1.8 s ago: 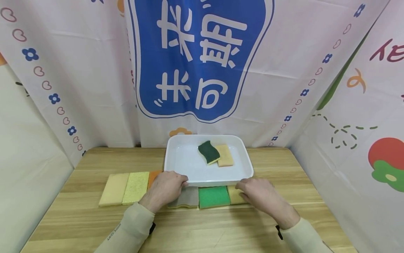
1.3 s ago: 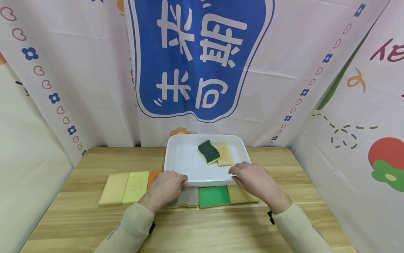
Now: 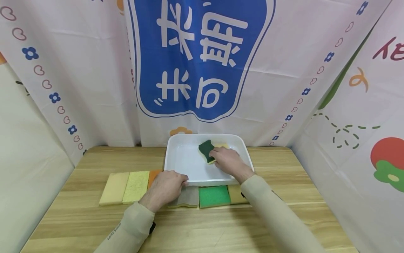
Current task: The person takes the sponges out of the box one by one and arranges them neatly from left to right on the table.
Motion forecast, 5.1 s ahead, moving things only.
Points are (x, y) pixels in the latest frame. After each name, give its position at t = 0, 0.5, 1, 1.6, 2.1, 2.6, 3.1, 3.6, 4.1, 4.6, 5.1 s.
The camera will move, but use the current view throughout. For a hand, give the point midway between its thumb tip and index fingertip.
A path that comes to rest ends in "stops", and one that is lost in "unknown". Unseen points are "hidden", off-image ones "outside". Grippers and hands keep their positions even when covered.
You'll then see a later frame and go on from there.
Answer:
dark green and yellow wavy sponge: (208, 150) (206, 149) (206, 149) (206, 150) (206, 150) (210, 148) (219, 146) (233, 147) (247, 148) (255, 152) (259, 156)
right hand: (207, 159) (202, 159) (201, 160) (201, 155) (203, 149) (209, 147) (218, 146) (232, 146) (244, 149) (254, 150) (257, 156)

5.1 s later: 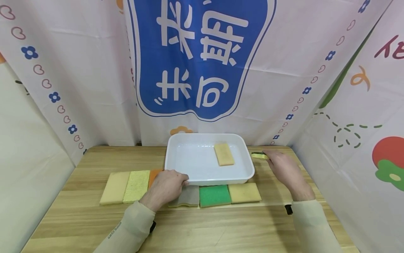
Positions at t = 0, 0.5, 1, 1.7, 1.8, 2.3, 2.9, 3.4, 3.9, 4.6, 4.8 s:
dark green and yellow wavy sponge: (260, 155) (260, 162) (261, 166) (262, 169) (261, 170) (262, 172) stops
right hand: (258, 155) (255, 162) (257, 167) (255, 176) (255, 177) (255, 180) (250, 165) (241, 155) (230, 157) (220, 161) (219, 160)

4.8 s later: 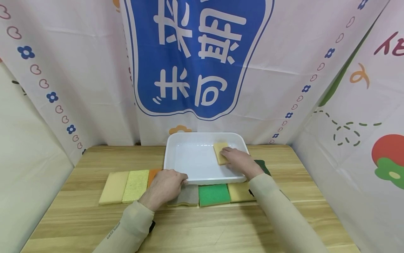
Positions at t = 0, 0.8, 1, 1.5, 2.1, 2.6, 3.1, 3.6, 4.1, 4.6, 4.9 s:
pale orange-yellow sponge: (222, 153) (221, 151) (220, 149) (220, 147) (221, 147) (229, 144) (241, 141) (256, 141) (267, 145) (273, 154) (274, 157)
right hand: (218, 159) (215, 156) (214, 154) (216, 150) (219, 147) (228, 143) (242, 141) (259, 141) (269, 146) (274, 153) (276, 157)

